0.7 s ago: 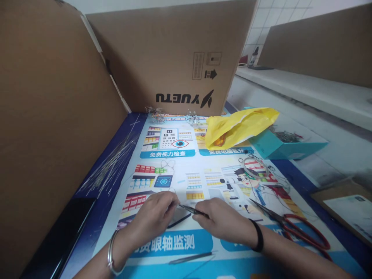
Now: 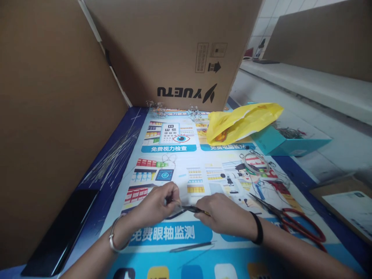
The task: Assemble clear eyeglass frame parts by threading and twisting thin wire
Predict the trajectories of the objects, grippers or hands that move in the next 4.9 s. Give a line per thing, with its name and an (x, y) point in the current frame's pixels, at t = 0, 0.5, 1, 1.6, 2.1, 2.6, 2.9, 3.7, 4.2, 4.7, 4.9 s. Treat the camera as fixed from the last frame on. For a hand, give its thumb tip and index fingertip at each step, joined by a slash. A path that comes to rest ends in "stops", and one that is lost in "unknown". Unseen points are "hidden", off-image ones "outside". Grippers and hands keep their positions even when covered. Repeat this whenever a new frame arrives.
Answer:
small pliers with yellow-black handles: (196, 209) (197, 204) (193, 198) (186, 190) (187, 151) (192, 150) (191, 150) (189, 152) stops
clear eyeglass part with thin wire: hidden hidden hidden hidden (168, 163) (172, 161) (173, 160) (172, 162) (177, 164) stops
left hand: (175, 202)/(178, 202) (178, 194)/(177, 195) (175, 207)/(183, 197) (179, 201)/(182, 189) (162, 158)/(164, 160) unknown
right hand: (197, 216)/(203, 218) (198, 209)/(204, 211) (191, 209)/(194, 208) (187, 201)/(188, 203) (182, 155)/(184, 157) (185, 153)/(186, 156) (184, 154)/(186, 156) (183, 157)/(184, 160) stops

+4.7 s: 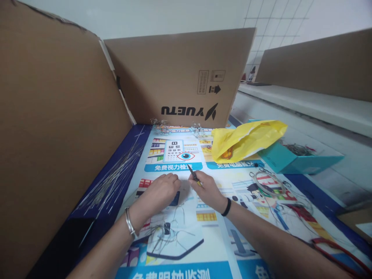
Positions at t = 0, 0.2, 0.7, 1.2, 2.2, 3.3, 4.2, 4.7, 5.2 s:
small pliers with yellow-black handles: (195, 176) (196, 174) (196, 174) (197, 173) (200, 169) (194, 180) (191, 181) stops
left hand: (176, 187)/(176, 190) (177, 187)/(177, 190) (179, 187)/(185, 189) (182, 186)/(182, 175) (186, 184)/(187, 188) (178, 179)/(177, 181) (181, 181)/(178, 185) stops

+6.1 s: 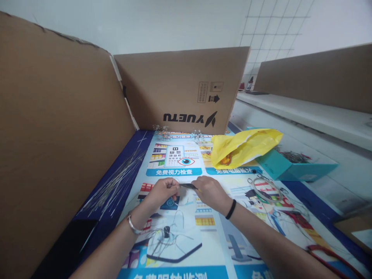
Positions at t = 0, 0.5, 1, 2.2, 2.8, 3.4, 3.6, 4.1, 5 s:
small pliers with yellow-black handles: (191, 187) (193, 186) (194, 184) (196, 177) (194, 179) (193, 180) stops
clear eyeglass part with thin wire: (180, 191) (179, 189) (177, 187) (184, 192) (186, 195) (186, 193) (185, 194) (185, 197) (187, 199)
left hand: (181, 187)/(179, 190) (179, 185)/(177, 189) (177, 182)/(175, 186) (183, 189)/(181, 191) (185, 187)/(181, 190) (183, 189)/(182, 185) (184, 190)/(183, 186) (184, 194)/(182, 192) (188, 197)/(184, 200)
right hand: (196, 187)/(195, 188) (195, 188)/(194, 188) (197, 186)/(197, 187) (192, 184)/(190, 180) (190, 187)/(191, 189) (189, 189)/(192, 190) stops

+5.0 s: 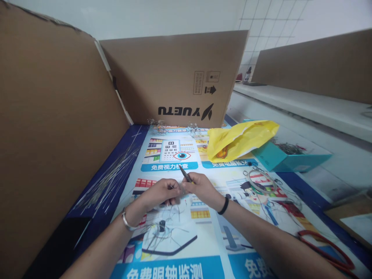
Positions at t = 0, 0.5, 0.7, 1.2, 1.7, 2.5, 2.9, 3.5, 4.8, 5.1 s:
small pliers with yellow-black handles: (187, 177) (187, 177) (187, 176) (187, 176) (186, 176) (186, 176) (187, 176) (191, 175) (191, 188) (191, 187)
left hand: (183, 191)/(179, 194) (183, 190)/(177, 192) (181, 191)/(176, 191) (181, 192)/(175, 192) (181, 195)/(176, 193) (181, 195)/(177, 193) (183, 194)/(184, 201) (181, 189)/(181, 195) (181, 189)/(182, 193) (182, 187)/(181, 190)
right hand: (183, 185)/(185, 186) (182, 185)/(185, 186) (183, 185)/(185, 186) (182, 185)/(185, 185) (181, 186)/(184, 184) (181, 186)/(184, 185) (183, 184)/(184, 183) (186, 180)/(187, 181) (197, 189)/(197, 191) (198, 188)/(197, 189)

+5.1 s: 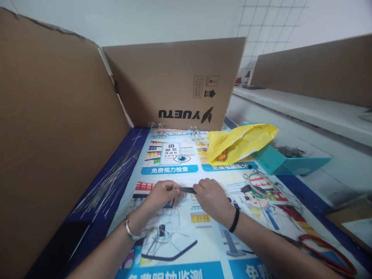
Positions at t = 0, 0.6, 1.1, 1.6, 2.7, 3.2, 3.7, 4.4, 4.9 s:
left hand: (182, 190)/(181, 194) (181, 189)/(180, 191) (182, 187)/(180, 191) (183, 186)/(181, 194) (182, 191)/(181, 198) (181, 189)/(182, 197) (172, 176)/(179, 184) (173, 177)/(177, 184) (178, 180)/(176, 186)
right hand: (198, 191)/(197, 193) (200, 189)/(197, 192) (194, 194)/(196, 195) (193, 197)/(196, 197) (197, 196)/(195, 197) (193, 197)/(193, 197) (195, 192)/(197, 197) stops

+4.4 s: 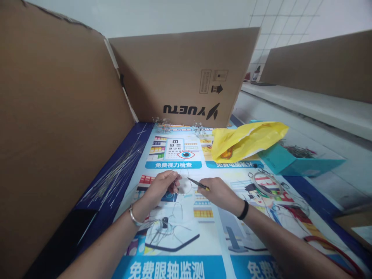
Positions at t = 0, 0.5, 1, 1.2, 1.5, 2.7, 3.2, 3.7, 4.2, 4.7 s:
small pliers with yellow-black handles: (200, 184) (200, 185) (205, 185) (200, 198) (192, 210) (197, 202) (198, 186) (199, 184) (195, 187) (195, 190)
short thin wire piece: hidden hidden hidden hidden hidden (183, 202) (190, 193) (193, 188) (182, 187) (183, 190)
left hand: (177, 172)/(181, 180) (182, 176)/(180, 181) (178, 175)/(177, 180) (175, 175)/(175, 180) (175, 179)/(175, 181) (178, 204)/(178, 208) (182, 196)/(184, 199) (191, 186)/(193, 189) (181, 175)/(180, 180) (182, 177)/(182, 183)
right hand: (200, 188)/(201, 193) (201, 189)/(202, 194) (204, 189)/(208, 192) (201, 201)/(206, 201) (197, 215)/(201, 215) (197, 205)/(203, 205) (195, 194)/(199, 198) (193, 193)/(195, 197) (201, 187)/(200, 188) (202, 187)/(199, 186)

